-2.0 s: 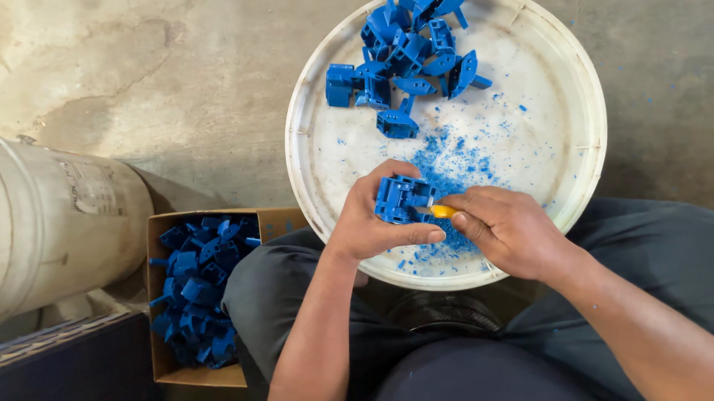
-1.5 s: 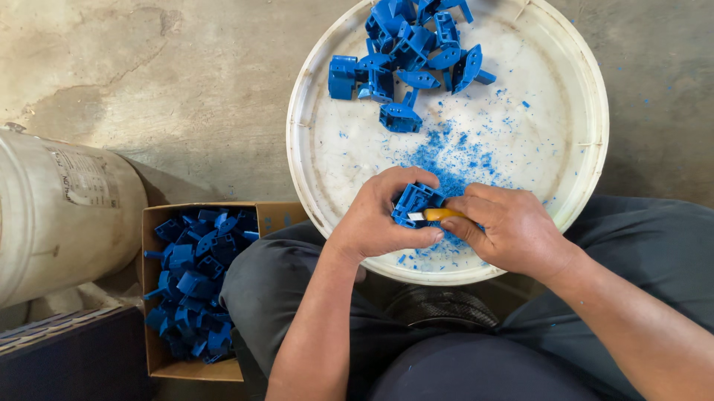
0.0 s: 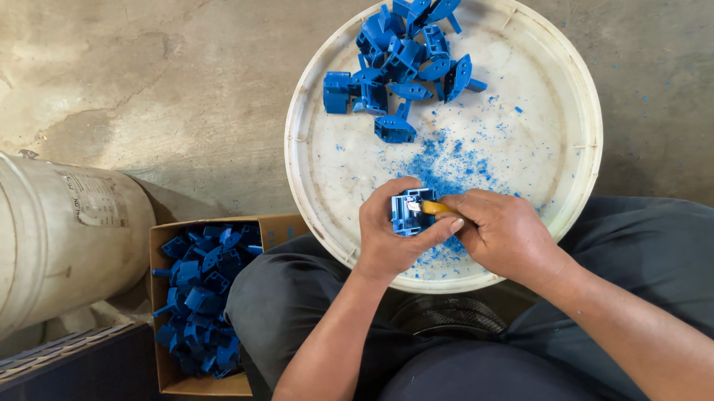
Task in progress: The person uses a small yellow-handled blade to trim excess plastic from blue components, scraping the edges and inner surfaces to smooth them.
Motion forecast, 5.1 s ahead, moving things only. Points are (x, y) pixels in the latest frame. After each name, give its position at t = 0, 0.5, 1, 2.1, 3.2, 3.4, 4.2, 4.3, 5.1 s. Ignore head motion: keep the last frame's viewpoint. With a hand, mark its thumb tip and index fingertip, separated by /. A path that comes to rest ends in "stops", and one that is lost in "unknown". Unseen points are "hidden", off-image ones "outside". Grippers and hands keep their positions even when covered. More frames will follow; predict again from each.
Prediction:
left hand: (455, 224)/(421, 188) (450, 229)/(422, 186) (446, 234)/(423, 189) (428, 224)/(426, 191) (425, 222)/(423, 189) (420, 224)/(419, 192) (451, 222)/(429, 185) (447, 217)/(419, 181) (458, 217)/(421, 183)
right hand: (455, 222)/(441, 202) (452, 218)/(448, 203) (450, 225)/(446, 208) (450, 215)/(454, 214) (444, 214)/(453, 215) (442, 214)/(448, 216) (469, 219)/(452, 191) (460, 209)/(439, 177) (455, 209)/(447, 205)

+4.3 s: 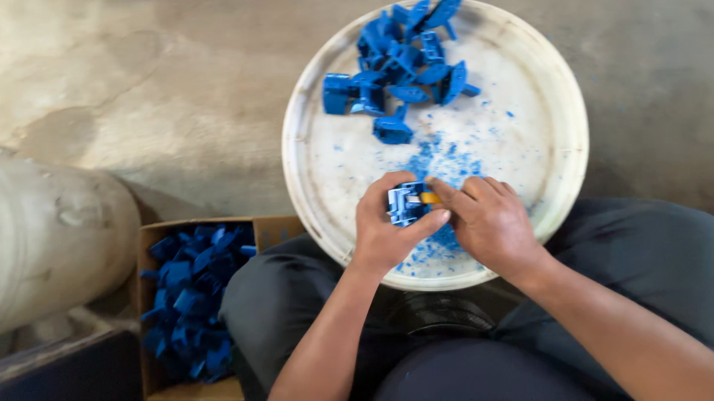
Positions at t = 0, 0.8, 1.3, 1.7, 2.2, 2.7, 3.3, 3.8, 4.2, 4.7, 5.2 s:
yellow utility knife: (430, 198) (428, 205) (427, 208) (433, 202) (431, 206) (431, 205) (431, 207) (431, 207) (431, 210) (425, 224) (437, 218)
left hand: (442, 220)/(415, 188) (453, 219)/(418, 188) (450, 212)/(423, 190) (448, 211)/(418, 187) (445, 221)/(414, 187) (444, 221)/(414, 185) (445, 222)/(416, 187) (446, 223)/(417, 188) (446, 223)/(413, 189) (437, 240)/(419, 202) (439, 244)/(420, 199)
right hand: (453, 212)/(433, 182) (449, 213)/(441, 210) (445, 217)/(438, 213) (446, 216)/(441, 203) (453, 221)/(436, 196) (454, 222)/(435, 194) (454, 225)/(435, 195) (453, 222)/(435, 196) (451, 222)/(434, 202) (438, 226)/(433, 230) (444, 229)/(439, 208)

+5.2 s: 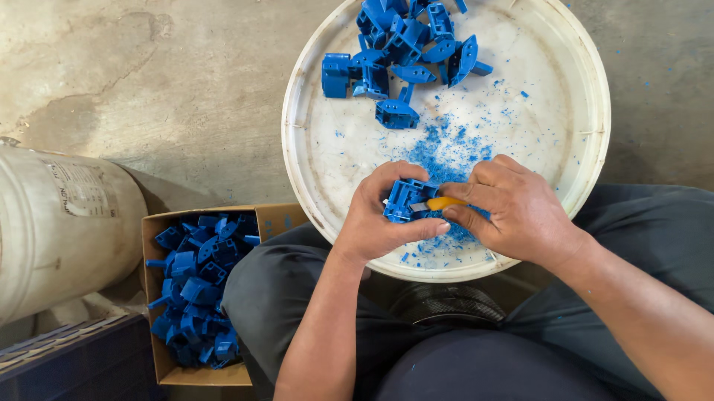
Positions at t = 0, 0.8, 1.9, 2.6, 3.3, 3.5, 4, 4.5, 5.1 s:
right hand: (450, 214)/(445, 192) (448, 219)/(445, 198) (446, 212)/(445, 203) stops

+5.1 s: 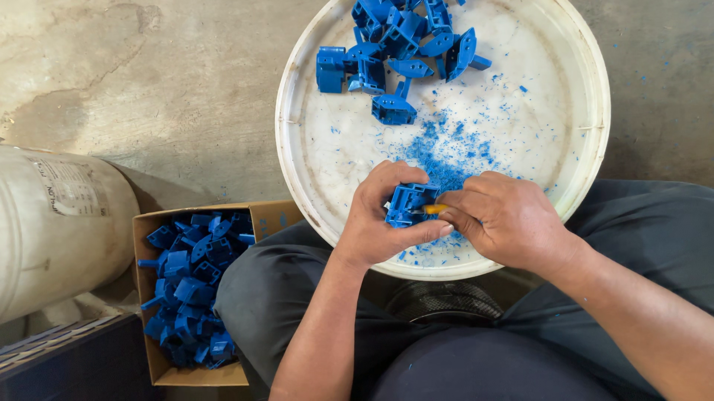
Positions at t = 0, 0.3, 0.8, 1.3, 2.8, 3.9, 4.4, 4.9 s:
yellow utility knife: (435, 208) (436, 213) (437, 210) (438, 199) (499, 160) (463, 177) (466, 171) (451, 185)
blue plastic component: (411, 205) (409, 207) (412, 207) (412, 203) (438, 169) (407, 184) (401, 183) (401, 182)
left hand: (445, 234)/(425, 185) (445, 236)/(425, 189) (446, 235)/(427, 187) (449, 226)/(423, 181) (413, 181)/(391, 138) (414, 168)/(413, 157) (411, 168)/(404, 157) (402, 175)/(383, 161)
right hand: (447, 219)/(443, 206) (446, 219)/(445, 212) (445, 217)/(446, 208) (445, 207)/(447, 202) (467, 180)/(468, 157) (436, 214)/(442, 192) (451, 191)/(445, 186) (433, 209)/(433, 180)

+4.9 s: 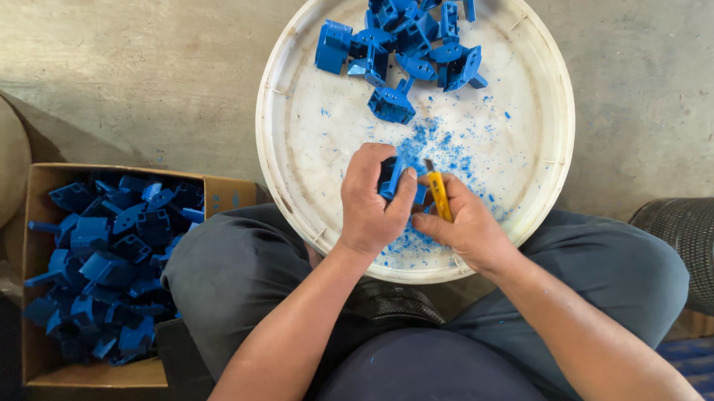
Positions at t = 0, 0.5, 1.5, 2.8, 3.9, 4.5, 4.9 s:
yellow utility knife: (438, 193) (438, 185) (442, 186) (476, 117) (449, 73) (464, 203) (458, 193)
blue plastic component: (398, 180) (391, 178) (384, 163) (385, 50) hidden hidden hidden
blue plastic component: (392, 105) (392, 105) (392, 105) (392, 105) (428, 79) (433, 193) (417, 204)
left hand: (407, 172)/(395, 154) (406, 174)/(395, 152) (390, 155)/(383, 135) (454, 147)/(450, 152) (433, 207)/(431, 199) (416, 183)/(414, 162) (403, 183)/(415, 175)
right hand: (420, 212)/(420, 186) (444, 191)/(434, 183) (443, 195)/(435, 181) (454, 134)/(460, 120) (432, 91)/(444, 57) (440, 203)/(444, 191) (459, 194)/(443, 184)

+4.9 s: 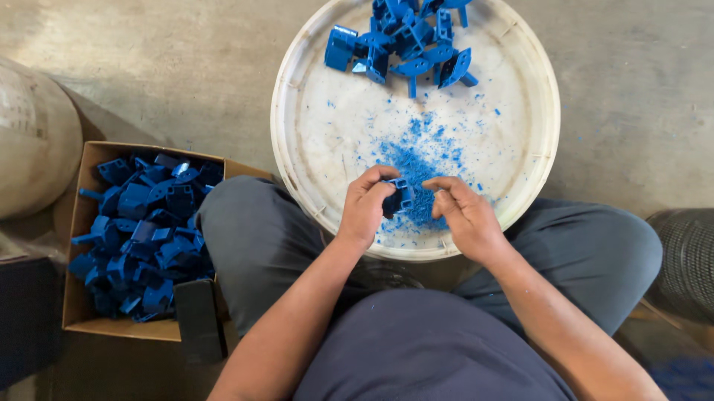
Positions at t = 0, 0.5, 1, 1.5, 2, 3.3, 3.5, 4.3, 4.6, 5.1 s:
yellow utility knife: (438, 194) (430, 199) (422, 204) (425, 203) (424, 205) (415, 228) (415, 221) (411, 198) stops
blue plastic component: (397, 198) (390, 207) (395, 210) (396, 211) (396, 213) (394, 214) (390, 209) stops
left hand: (391, 185)/(401, 178) (392, 168)/(398, 183) (401, 175)/(402, 182) (403, 177)/(403, 182) (403, 177)/(403, 184) (399, 180)/(399, 185) (394, 175)/(394, 181) (375, 176)/(395, 195) stops
right hand: (439, 194)/(426, 186) (411, 209)/(406, 195) (390, 242)/(413, 200) (391, 241)/(417, 202) (390, 241)/(418, 206) (387, 239)/(423, 236) (387, 235)/(416, 224) (383, 218)/(410, 201) (382, 217)/(412, 203) (383, 218)/(414, 206)

